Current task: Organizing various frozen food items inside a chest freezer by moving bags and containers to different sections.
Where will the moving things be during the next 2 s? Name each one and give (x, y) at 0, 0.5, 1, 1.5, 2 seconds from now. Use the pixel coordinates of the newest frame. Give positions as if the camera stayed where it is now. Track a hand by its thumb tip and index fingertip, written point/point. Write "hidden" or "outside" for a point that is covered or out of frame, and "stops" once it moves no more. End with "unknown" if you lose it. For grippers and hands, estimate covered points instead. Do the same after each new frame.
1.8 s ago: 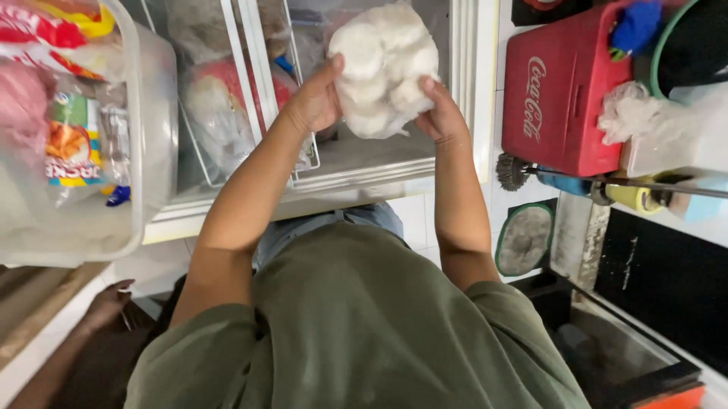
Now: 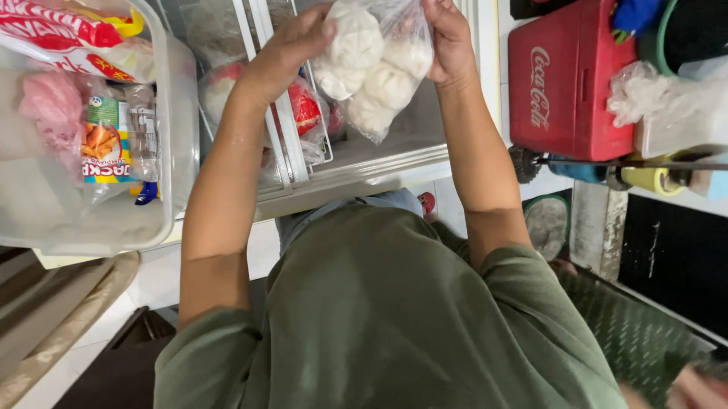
clear bag of white buns: (373, 62) (415, 41) (450, 23) (423, 94) (522, 150)
left hand: (331, 25)/(360, 8) (324, 15)/outside (356, 60)/(366, 36) (390, 86)/(411, 80) (495, 140)/(498, 121)

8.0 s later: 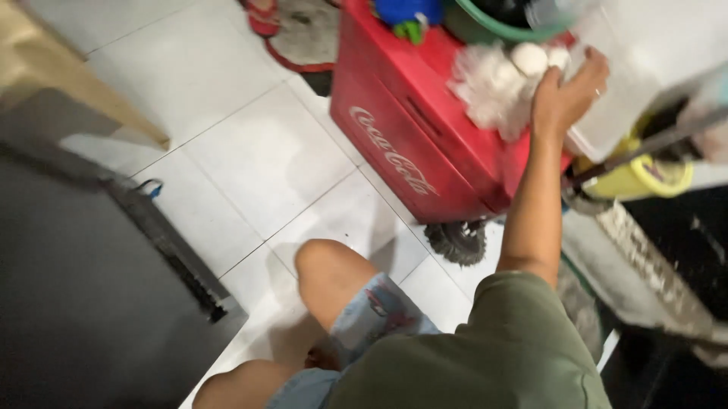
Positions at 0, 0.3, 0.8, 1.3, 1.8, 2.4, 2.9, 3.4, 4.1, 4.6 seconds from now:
right hand: (560, 64)/(590, 46) (511, 37)/(548, 10) (598, 181)/(613, 175) (476, 302)/(469, 265) unknown

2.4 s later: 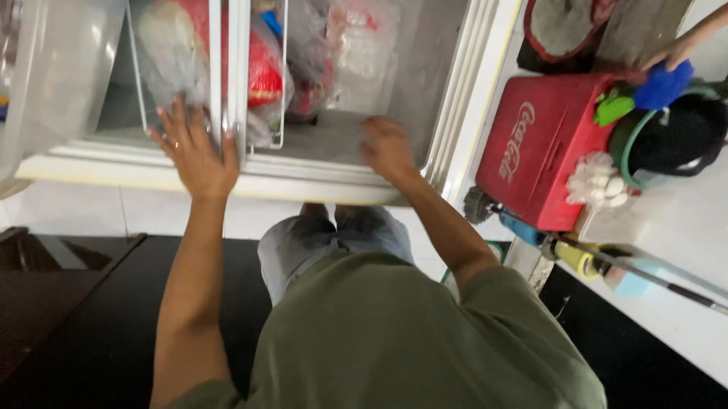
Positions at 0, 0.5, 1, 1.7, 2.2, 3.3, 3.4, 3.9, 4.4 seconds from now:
white wire freezer basket: (210, 62) (210, 62) (229, 62) (241, 35) (259, 49) (335, 57) stops
sliding glass freezer lid: (142, 74) (142, 74) (142, 74) (144, 45) (133, 61) (120, 39) stops
translucent plastic tub of food packs: (45, 74) (45, 74) (45, 74) (45, 74) (45, 74) (45, 74) (45, 74) (45, 74) outside
large translucent plastic bag of food: (199, 57) (199, 57) (199, 57) (199, 57) (199, 57) (335, 103) (339, 101) (320, 119) (272, 122)
red and yellow French fries pack: (241, 62) (241, 62) (241, 62) (241, 62) (241, 62) (351, 92) (351, 88) (333, 96) (295, 97)
left hand: (231, 131)/(199, 105) (227, 133)/(204, 111) (246, 139)/(198, 100) (238, 140)/(244, 99) (226, 129)/(226, 92) (337, 43)/(347, 34) (333, 11)/(322, 31) (323, 39)/(330, 33) (73, 70)/(34, 83)
right hand: (362, 142)/(362, 124) (308, 84)/(305, 79) (283, 108)/(288, 92) (277, 103)/(285, 88) (313, 104)/(320, 76) (343, 156)/(363, 122) (351, 169)/(352, 154) (362, 191)/(370, 196) (322, 180)/(336, 165)

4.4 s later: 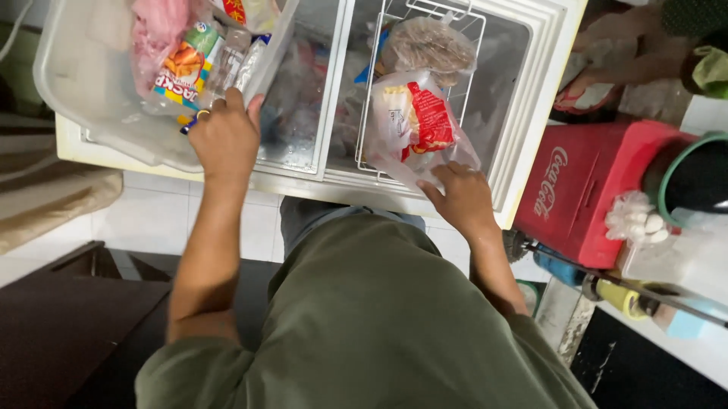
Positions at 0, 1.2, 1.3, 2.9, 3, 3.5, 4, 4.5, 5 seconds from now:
translucent plastic tub of food packs: (165, 62) outside outside hidden hidden hidden hidden hidden hidden
large translucent plastic bag of food: (415, 131) (416, 134) (414, 136) (342, 147) (258, 140) (153, 133) (210, 114) (228, 115) (173, 108)
red and yellow French fries pack: (419, 118) (417, 121) (415, 121) (309, 144) (200, 145) (57, 120) (160, 113) (55, 138) (105, 99)
left hand: (265, 97)/(236, 106) (161, 19)/outside (159, 17)/outside (90, 101)/(100, 97) outside/(8, 148) outside (192, 147)/(202, 135) outside/(6, 127) outside
right hand: (422, 185)/(432, 174) (457, 206)/(455, 192) (457, 205)/(459, 192) (605, 180)/(602, 173) (477, 108)/(501, 114) (272, 172)/(264, 119) (281, 117)/(254, 114) (227, 129)/(232, 126) (188, 65)/(182, 57)

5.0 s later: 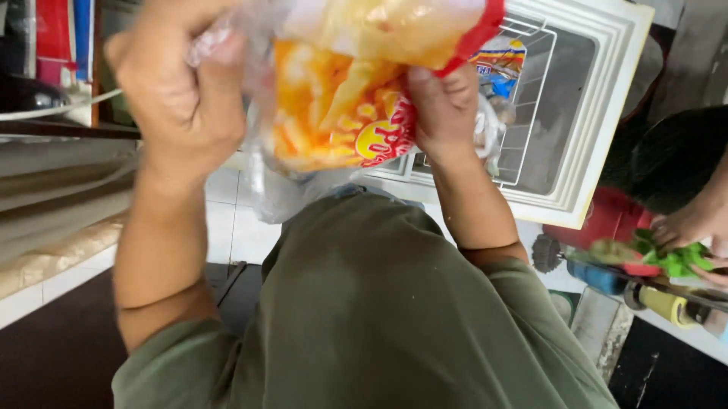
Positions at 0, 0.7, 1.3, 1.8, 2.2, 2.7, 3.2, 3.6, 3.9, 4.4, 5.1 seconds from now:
red and yellow French fries pack: (364, 80) (554, 99) (417, 168) (413, 161) (410, 166) (397, 144) (367, 135) (383, 129) stops
blue burger patty pack: (472, 79) (472, 79) (472, 79) (472, 79) (472, 79) (472, 79) (472, 79) (451, 77) (455, 78) (496, 96) (494, 80)
left hand: (222, 47)/outside (505, 58)/(495, 48) (360, 164)/(356, 166) (406, 155)/(401, 136) (402, 145)/(387, 140) (380, 175)/(361, 167) (351, 170)/(326, 187) (393, 173)/(383, 175) (385, 171)/(375, 171) (473, 140)/(458, 84) (495, 93)/(468, 76)
right hand: (417, 54)/(409, 47) (634, 95)/(650, 75) (478, 168)/(470, 183) (451, 146)/(460, 143) (456, 167)/(446, 139) (440, 119)/(441, 99) (429, 84)/(428, 83) (439, 74)/(471, 86) (444, 73)/(457, 76) (484, 110)/(500, 89) (515, 60)/(498, 74)

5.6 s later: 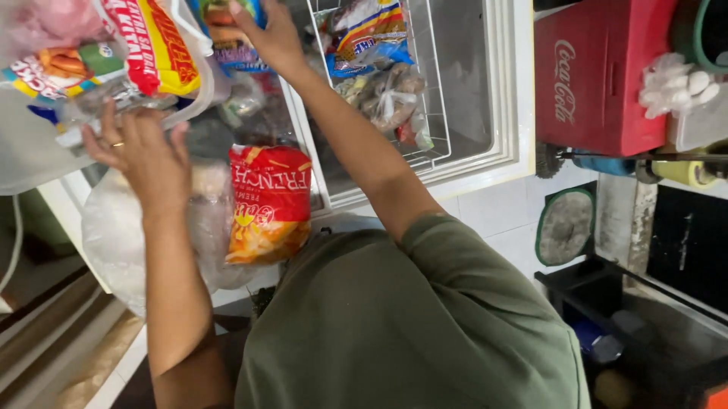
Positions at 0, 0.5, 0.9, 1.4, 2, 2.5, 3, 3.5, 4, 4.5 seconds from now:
translucent plastic tub of food packs: (97, 68) (92, 67) (112, 103) stops
blue burger patty pack: (231, 28) (252, 34) stops
striped pack of brown tapa meat: (366, 28) (361, 28) (370, 42) (360, 72) (286, 159) (262, 136) (256, 133) (282, 104) (265, 205) (284, 218)
left hand: (188, 127)/(163, 118) (164, 125)/(148, 128) (271, 142)/(247, 123) (340, 96)/(309, 55) (243, 153)/(250, 162) (212, 131)/(216, 148) (240, 164)/(218, 149) (292, 155)/(264, 134) (220, 206)/(232, 205) (243, 231)/(245, 228)
right hand: (239, 7)/outside (378, 34)/(373, 15) (392, 15)/(387, 13) (404, 46)/(392, 45) (326, 192)/(332, 143) (312, 166)/(318, 145) (298, 164)/(299, 161) (276, 157)/(282, 160) (289, 194)/(268, 154) (299, 177)/(308, 162)

